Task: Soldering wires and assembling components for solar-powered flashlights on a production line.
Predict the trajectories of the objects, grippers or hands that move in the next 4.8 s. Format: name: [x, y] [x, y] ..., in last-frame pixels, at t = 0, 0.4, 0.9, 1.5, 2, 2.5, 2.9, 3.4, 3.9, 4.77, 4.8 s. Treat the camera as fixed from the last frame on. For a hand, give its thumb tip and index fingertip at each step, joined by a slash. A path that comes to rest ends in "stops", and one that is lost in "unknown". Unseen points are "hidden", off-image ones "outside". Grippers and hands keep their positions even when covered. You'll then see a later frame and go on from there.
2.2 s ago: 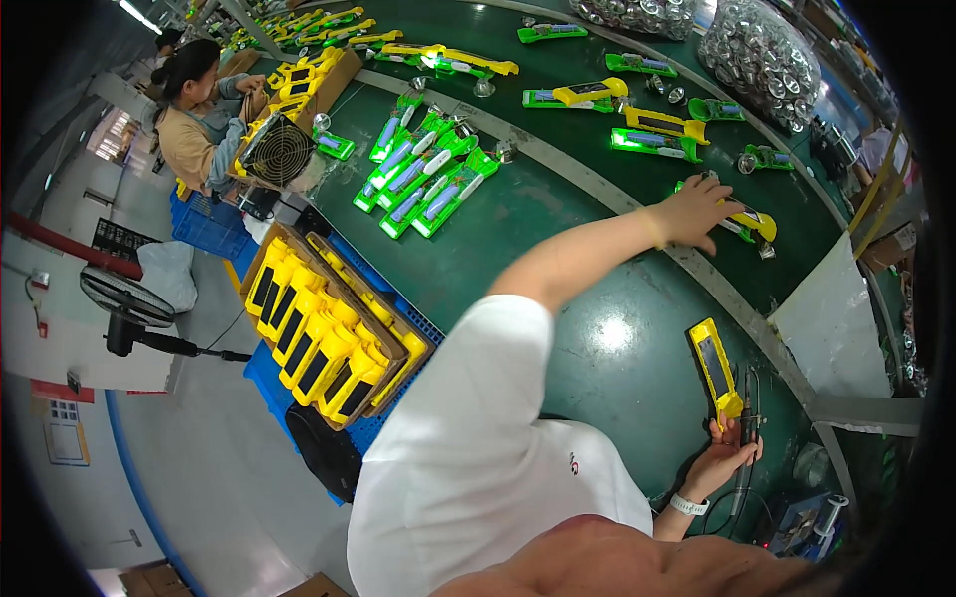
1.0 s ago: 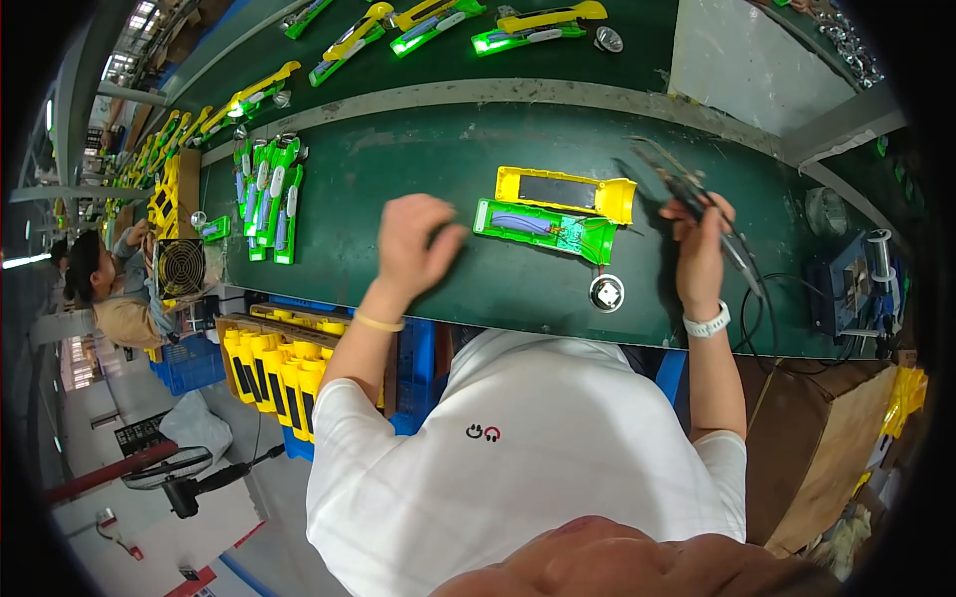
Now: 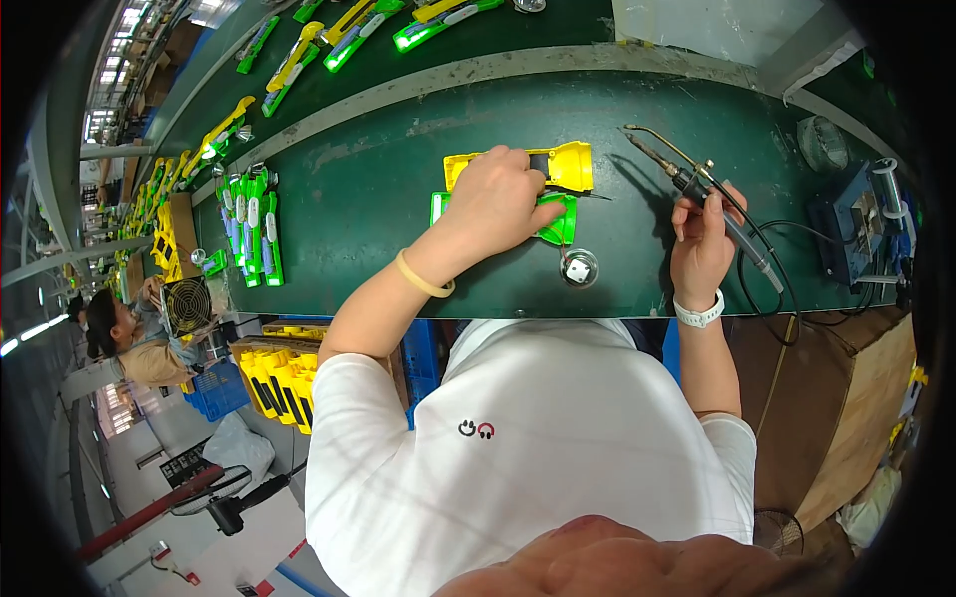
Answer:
soldering iron: [705, 200] [706, 197] [700, 197] [671, 182] [648, 173] [642, 162] [666, 142] [640, 152] [639, 156] [651, 200] [650, 201]
yellow solar panel cover: [532, 166] [532, 166] [532, 166] [532, 166] [532, 166] [532, 166] [544, 173] [548, 182] [542, 181] [550, 187] [550, 187]
green flashlight body with battery: [523, 218] [513, 213] [503, 212] stops
left hand: [550, 210]/[531, 196] [531, 167]/[527, 157] [545, 196]/[536, 189] [540, 182]/[540, 177] [537, 180]/[534, 178] [539, 179]/[536, 177] [538, 178]/[535, 176] [544, 187]/[541, 185] [545, 194]/[542, 184] stops
right hand: [714, 198]/[713, 187] [720, 197]/[717, 187] [714, 194]/[710, 186] [661, 179]/[675, 170] [629, 171]/[645, 164] [625, 162]/[641, 156] [661, 134]/[665, 134] [633, 141]/[635, 137] [637, 148]/[642, 143] [631, 203]/[648, 192] [634, 202]/[651, 192]

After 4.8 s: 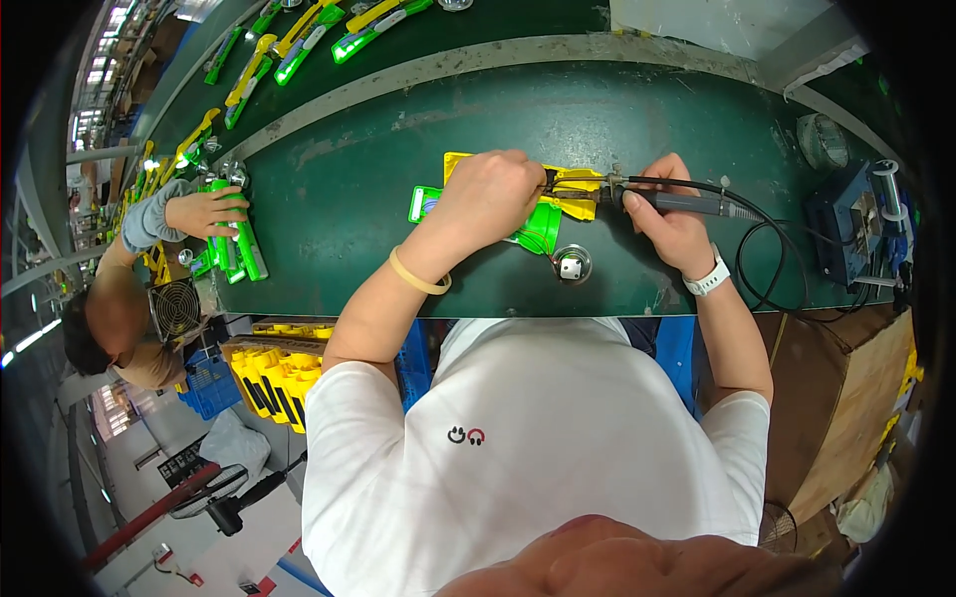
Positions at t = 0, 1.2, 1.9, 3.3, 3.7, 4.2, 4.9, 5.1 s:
soldering iron: [645, 199] [643, 159] [651, 161] [647, 178] [649, 169] [591, 199] [628, 182] [656, 171]
yellow solar panel cover: [541, 184] [546, 185] [522, 181] [520, 184] [520, 182] [520, 180] [527, 186] [529, 187]
left hand: [532, 191]/[531, 188] [538, 187]/[535, 183] [470, 180]/[467, 168] [466, 183]/[466, 177] stops
right hand: [628, 199]/[646, 189] [635, 153]/[642, 148] [637, 161]/[651, 156] [642, 173]/[651, 165] [647, 163]/[652, 151] [568, 196]/[588, 186] [623, 176]/[632, 173] [654, 162]/[655, 154]

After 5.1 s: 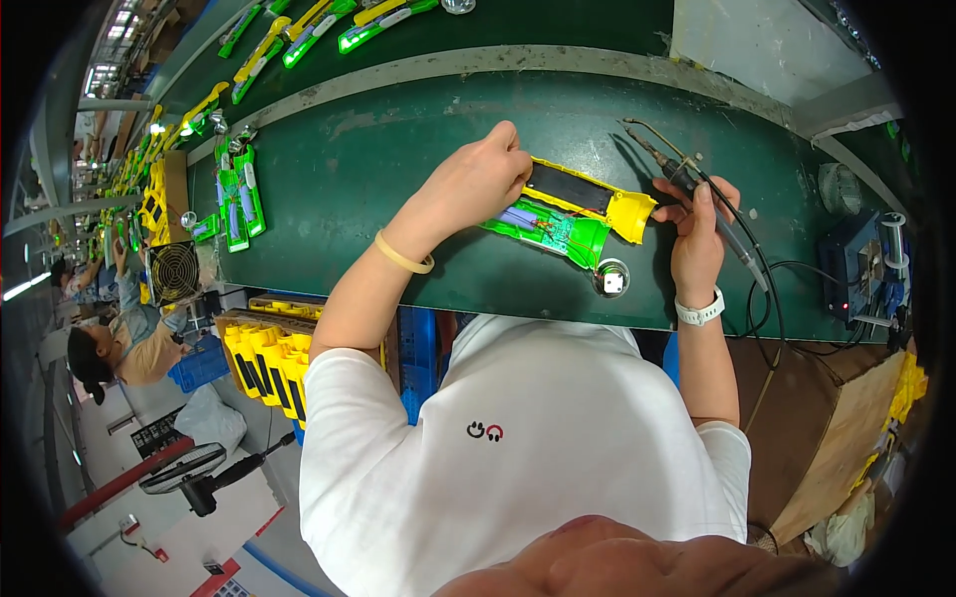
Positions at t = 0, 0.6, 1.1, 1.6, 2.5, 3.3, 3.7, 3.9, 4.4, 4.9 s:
soldering iron: [699, 196] [705, 194] [726, 229] [734, 237] [740, 224] [743, 218] [747, 222] stops
yellow solar panel cover: [577, 193] [581, 194] [578, 200] [566, 39] outside stops
green flashlight body with battery: [541, 227] [541, 227] [541, 227] [553, 59] outside stops
green flashlight body with battery: hidden hidden hidden [236, 200] [228, 215] [460, 220] stops
green flashlight body with battery: hidden hidden hidden hidden [251, 183] [229, 208] [315, 190] [341, 193] stops
green flashlight body with battery: hidden hidden hidden hidden [223, 183] [223, 183] [223, 183] [224, 171] [315, 176] [294, 201]
left hand: [518, 180]/[517, 178] [517, 182]/[517, 176] [531, 171]/[542, 155] [518, 70]/[522, 29] [268, 195]/[246, 204] [254, 215]/[220, 220] [328, 226]/[300, 205] [237, 175]/[210, 179] [300, 201]/[279, 177] [232, 222]/[223, 219]
right hand: [700, 187]/[699, 179] [716, 188]/[706, 179] [742, 234]/[735, 219] [748, 240]/[740, 224] [756, 236]/[742, 221] [762, 236]/[734, 222] [764, 236]/[740, 222] [765, 239]/[742, 225] stops

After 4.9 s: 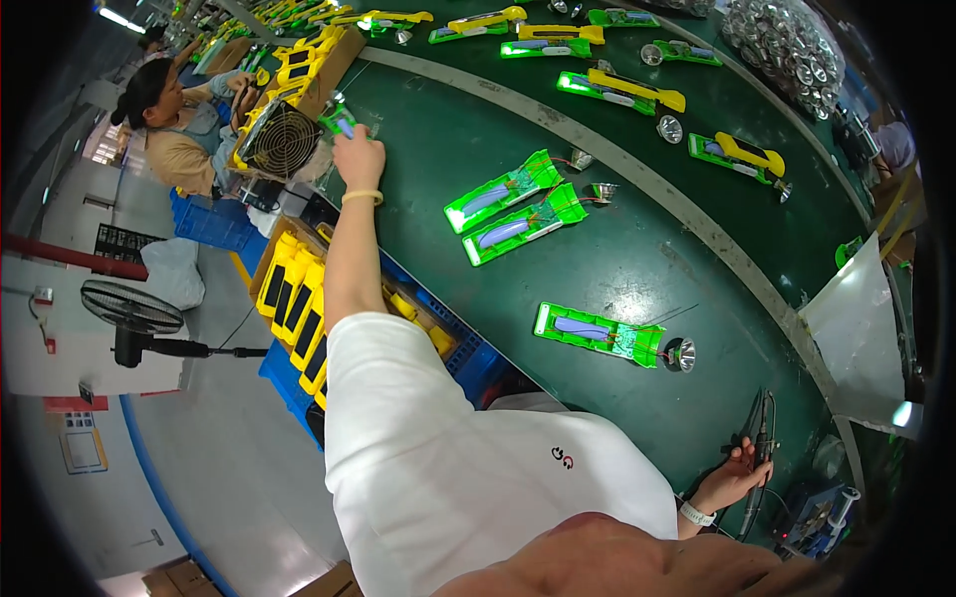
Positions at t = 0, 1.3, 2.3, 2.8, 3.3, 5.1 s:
soldering iron: [763, 451] [765, 445] [759, 458] [838, 554] hidden hidden
green flashlight body with battery: [341, 122] [519, 200] stops
shallow cardboard box: [303, 306] [345, 317] [445, 249] [868, 296] [904, 311] [326, 123]
batch of yellow solar panel covers: [296, 310] [341, 319] [427, 239] [858, 284] [881, 324] [807, 394]
left hand: [372, 142]/[365, 132] [295, 334]/[310, 320] [294, 251]/[328, 225] [837, 187]/[823, 170] [874, 255]/[870, 212] [179, 198]/[187, 154]

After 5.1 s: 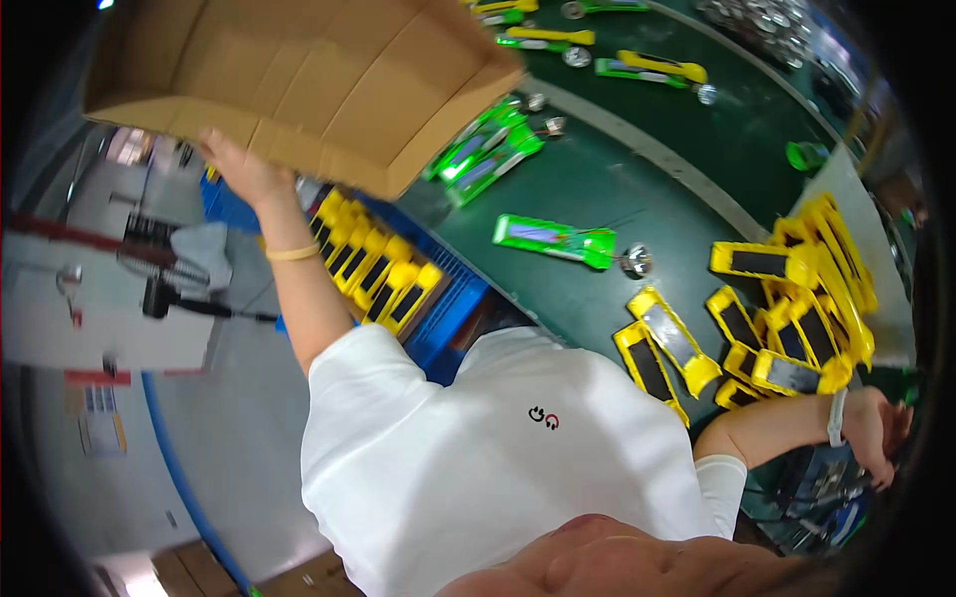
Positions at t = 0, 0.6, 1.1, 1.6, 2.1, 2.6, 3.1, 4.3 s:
soldering iron: hidden hidden hidden [853, 479] [765, 453] [749, 411] [744, 402] [732, 387]
green flashlight body with battery: [556, 240] [556, 240] [556, 240] [556, 240] [556, 240] [556, 240] [556, 240] [602, 262]
shallow cardboard box: [306, 82] [297, 350] [298, 296] stops
yellow solar panel cover: [672, 340] [672, 340] [672, 340] [684, 311] [688, 181] [652, 172] stops
yellow solar panel cover: [650, 373] [650, 373] [650, 373] [663, 346] [670, 209] [625, 230] stops
yellow solar panel cover: [763, 263] [763, 263] [763, 263] [763, 263] [763, 263] [774, 262] [654, 143] [651, 145]
left hand: [215, 131]/[220, 112] [254, 375]/[264, 380] [363, 233]/[347, 210] [637, 356]/[675, 344] [639, 214]/[673, 196] [742, 277]/[774, 242] [634, 143]/[656, 130] [588, 261]/[607, 230]

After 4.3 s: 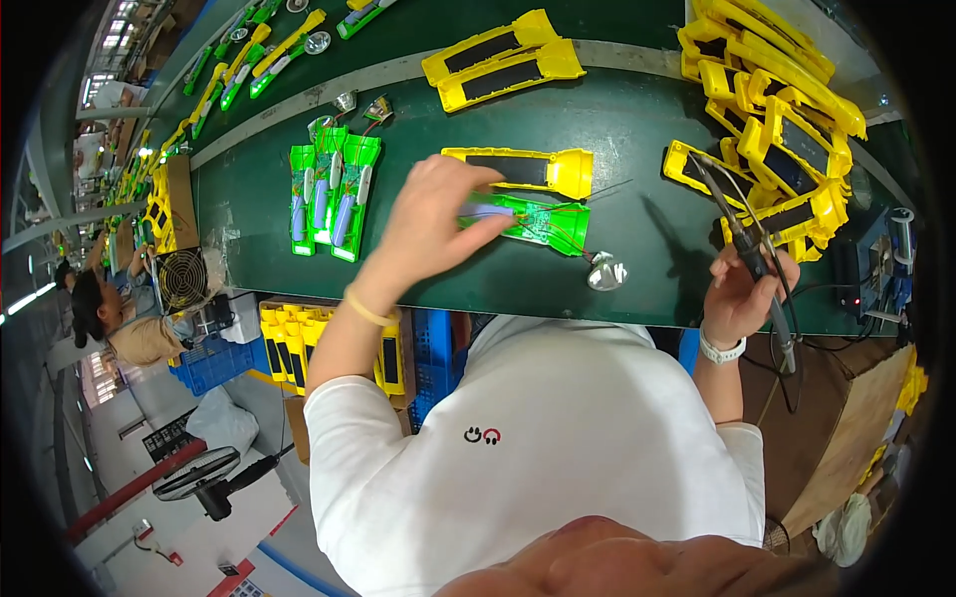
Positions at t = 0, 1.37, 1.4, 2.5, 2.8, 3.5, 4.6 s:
soldering iron: [750, 257] [665, 223] [665, 223] [676, 211] [672, 219] [625, 231] [802, 307]
yellow solar panel cover: [520, 170] [520, 170] [520, 170] [563, 207] [572, 211] [532, 201] [550, 209]
left hand: [508, 226]/[503, 180] [534, 198]/[533, 193] [534, 198]/[533, 193] [563, 222]/[564, 216] [539, 230]/[530, 212] [493, 201]/[494, 193] [487, 197]/[487, 190]
right hand: [775, 287]/[770, 250] [635, 221]/[657, 215] [633, 221]/[655, 215] [657, 203]/[663, 189] [660, 211]/[666, 199] [592, 225]/[615, 219] [804, 337]/[815, 289]

